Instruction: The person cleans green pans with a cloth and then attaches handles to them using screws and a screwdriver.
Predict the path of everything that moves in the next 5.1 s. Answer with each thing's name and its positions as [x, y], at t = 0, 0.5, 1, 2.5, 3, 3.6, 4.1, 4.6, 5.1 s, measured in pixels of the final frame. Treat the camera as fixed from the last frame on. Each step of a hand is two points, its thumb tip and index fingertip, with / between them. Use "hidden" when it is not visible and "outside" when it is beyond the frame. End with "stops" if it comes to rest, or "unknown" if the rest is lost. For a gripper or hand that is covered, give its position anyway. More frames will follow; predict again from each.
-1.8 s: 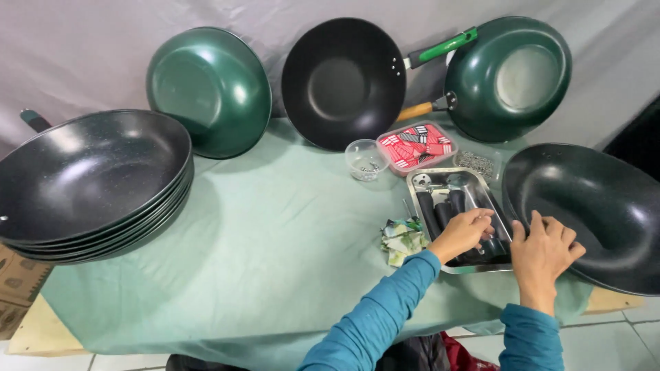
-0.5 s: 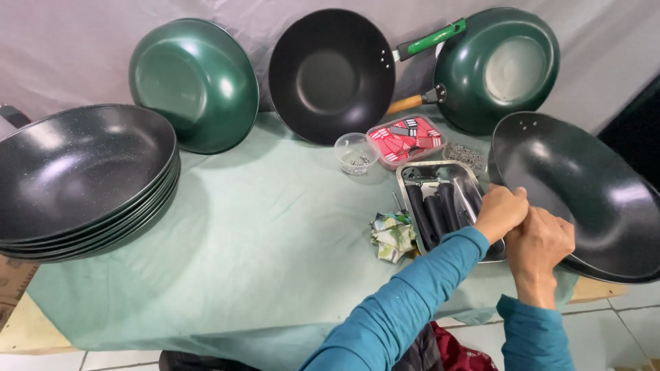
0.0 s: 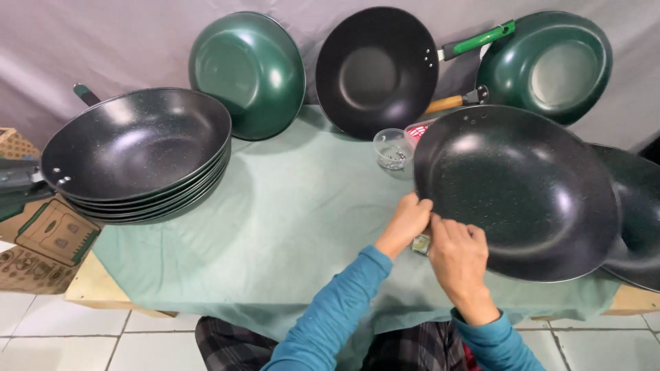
green pan with black interior: [516, 193] [361, 227] [336, 247] [345, 141] [342, 165] [344, 169] [345, 168] [345, 168] [346, 175]
left hand: [432, 200]/[431, 200] [279, 232]/[280, 232] [256, 222]/[260, 240] [266, 146]/[278, 156] [272, 162]/[278, 171] [277, 162]/[280, 169] [277, 162]/[275, 166] [279, 166]/[278, 162] [350, 169]/[348, 157]
right hand: [439, 230]/[433, 218] [410, 299]/[395, 292] [391, 300]/[389, 303] [423, 170]/[423, 162] [416, 182]/[418, 175] [413, 187]/[414, 180] [414, 188]/[416, 181] [412, 183]/[414, 176] [420, 190]/[427, 176]

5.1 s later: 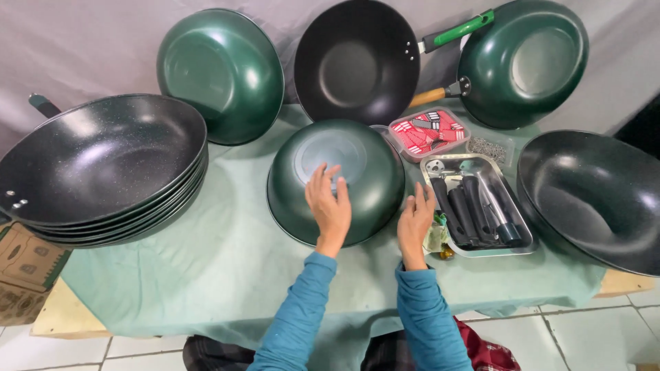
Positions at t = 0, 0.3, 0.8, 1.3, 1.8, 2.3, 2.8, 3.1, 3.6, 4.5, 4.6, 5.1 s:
green pan with black interior: [336, 181] [336, 181] [336, 181] [336, 181] [336, 181] [320, 191] [299, 206] [307, 195] [313, 177] stops
black pan handle with metal bracket: [472, 198] [472, 198] [478, 197] [446, 195] [408, 178] [392, 177] [374, 198] [386, 202] [384, 218] [315, 290] [315, 288] [313, 293]
left hand: [341, 180]/[338, 167] [426, 195]/[433, 187] [478, 222]/[474, 215] [386, 237]/[397, 238] [313, 251]/[324, 248] [299, 248]/[299, 246] [287, 260]/[283, 262] [306, 241]/[305, 227] [314, 217]/[314, 205] [305, 214]/[317, 221] [310, 216]/[325, 219] [319, 220]/[329, 229]
right hand: [414, 197]/[421, 182] [470, 198]/[470, 186] [479, 219]/[488, 205] [447, 226]/[463, 211] [405, 187]/[416, 184] [388, 192]/[398, 186] [373, 216]/[377, 204] [384, 219]/[393, 210] [400, 244]/[405, 218] [334, 335]/[333, 320] [332, 334]/[331, 318] [316, 354]/[316, 334]

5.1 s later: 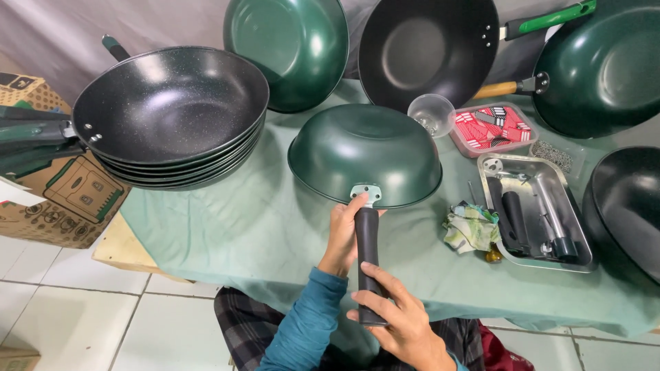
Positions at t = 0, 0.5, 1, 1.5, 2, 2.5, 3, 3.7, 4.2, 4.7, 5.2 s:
black pan handle with metal bracket: [368, 256] [370, 255] [369, 255] [369, 254] [372, 257] [364, 257] [346, 247] [346, 241] [354, 244] [352, 245] [351, 249]
clear round plastic cup of screws: [431, 114] [431, 114] [431, 114] [431, 114] [431, 114] [431, 114] [426, 113] [457, 176] [441, 179] stops
left hand: [367, 192]/[375, 202] [369, 193]/[377, 209] [369, 191]/[376, 206] [370, 191]/[381, 200] [371, 192]/[375, 209] [368, 185]/[353, 207] [355, 184]/[339, 201] [357, 180]/[342, 201] [361, 183]/[346, 200] [357, 183]/[341, 199] [354, 183]/[338, 200]
right hand: [353, 315]/[355, 297] [354, 312]/[359, 293] [353, 312]/[356, 296] [354, 313]/[355, 293] [371, 277]/[368, 260] [445, 198]/[428, 185] [440, 146]/[430, 142] [482, 195]/[465, 201] [455, 181]/[452, 181] [453, 178]/[452, 177] [379, 210]/[388, 203]

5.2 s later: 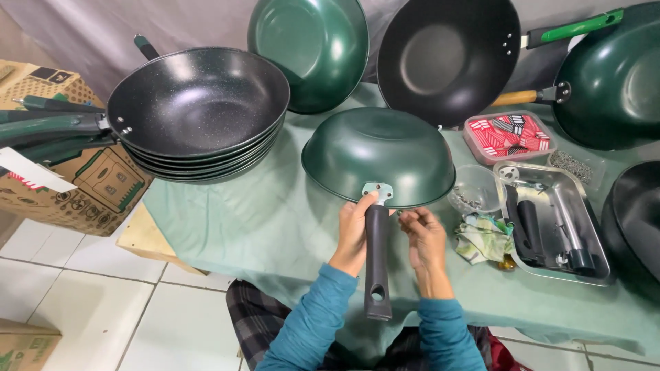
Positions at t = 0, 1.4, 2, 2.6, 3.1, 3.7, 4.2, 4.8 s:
black pan handle with metal bracket: [376, 255] [376, 256] [376, 252] [374, 247] [377, 244] [380, 244] stops
right hand: [403, 216]/[412, 209] [398, 178]/[393, 171] [410, 185]/[398, 171] [473, 209]/[472, 210] [453, 192]/[448, 192] [457, 192]/[454, 189] [464, 174]/[466, 172] [382, 176]/[381, 174]

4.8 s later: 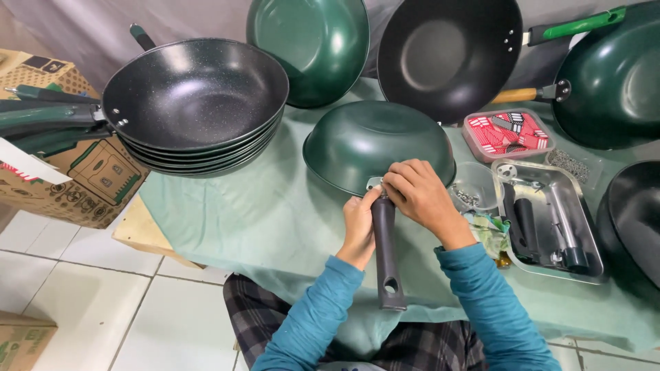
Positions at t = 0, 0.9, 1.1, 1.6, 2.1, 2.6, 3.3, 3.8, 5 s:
right hand: [386, 181]/[386, 178] [382, 182]/[392, 183] [384, 182]/[398, 187] [387, 184]/[396, 184] [386, 184]/[398, 186] [387, 183]/[393, 186] [394, 183]/[390, 185] [398, 180]/[392, 180] [385, 181]/[391, 188]

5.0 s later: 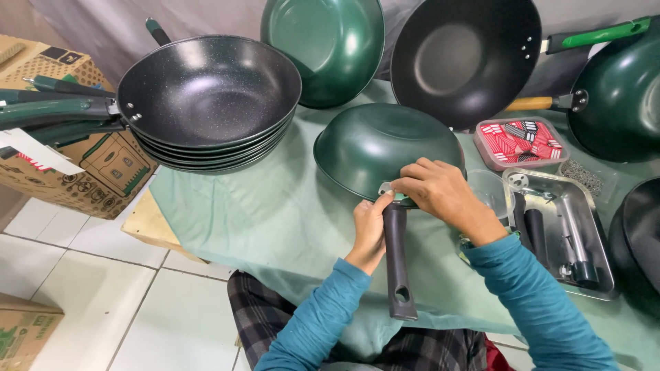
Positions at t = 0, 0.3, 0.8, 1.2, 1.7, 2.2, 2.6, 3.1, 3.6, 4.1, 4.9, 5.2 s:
right hand: [395, 182]/[400, 190] [394, 181]/[407, 187] [395, 183]/[409, 191] [395, 182]/[409, 189] [398, 181]/[408, 190] [396, 181]/[399, 186] [398, 184]/[400, 186] [401, 182]/[389, 186] [399, 183]/[398, 183] [495, 184]/[496, 182] [480, 197]/[479, 193] [475, 207]/[471, 204]

